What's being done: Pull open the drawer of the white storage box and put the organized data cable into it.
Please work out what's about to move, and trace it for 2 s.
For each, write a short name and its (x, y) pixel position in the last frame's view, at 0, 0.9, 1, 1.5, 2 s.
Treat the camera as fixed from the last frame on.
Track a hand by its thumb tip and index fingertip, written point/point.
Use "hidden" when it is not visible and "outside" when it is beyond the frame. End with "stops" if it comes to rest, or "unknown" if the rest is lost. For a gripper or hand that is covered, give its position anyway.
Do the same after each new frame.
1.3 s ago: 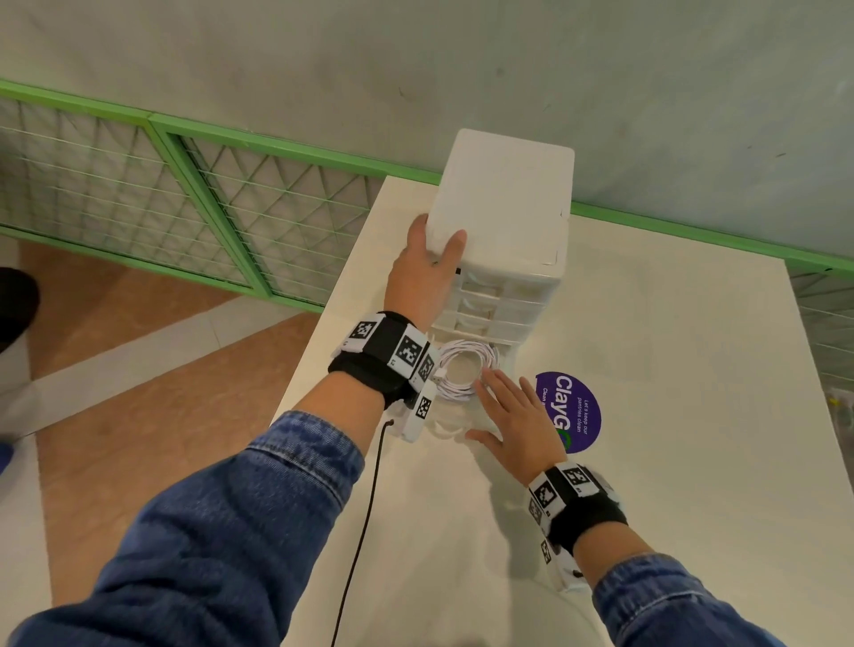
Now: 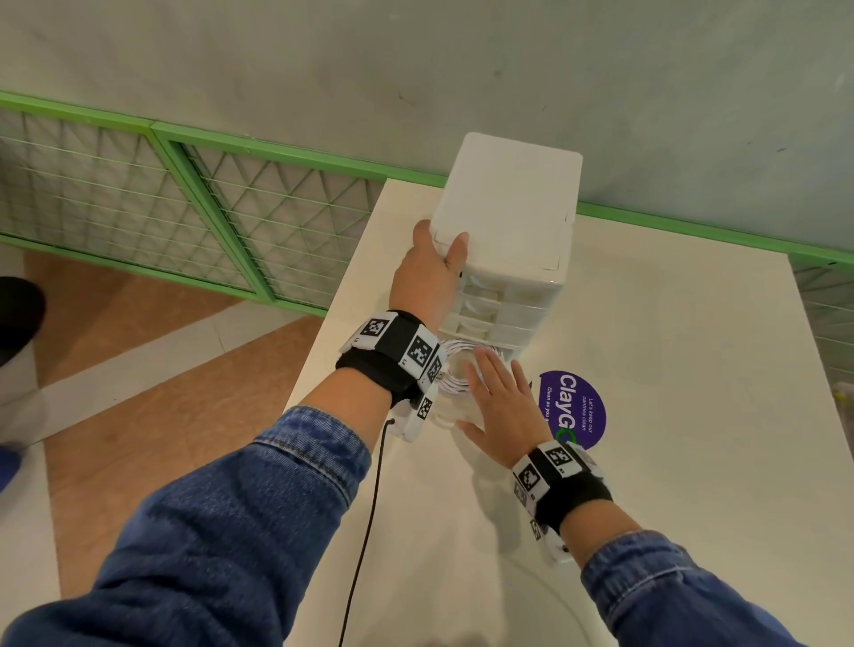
clear plastic drawer: (463, 387) (467, 367) (465, 364) (478, 347) (476, 343)
coiled white data cable: (466, 367) (463, 351) (462, 350) hidden hidden
right hand: (457, 424)/(467, 364) (482, 378)/(470, 341) (482, 377)/(469, 346) (478, 356)/(531, 328) (479, 347)/(522, 337)

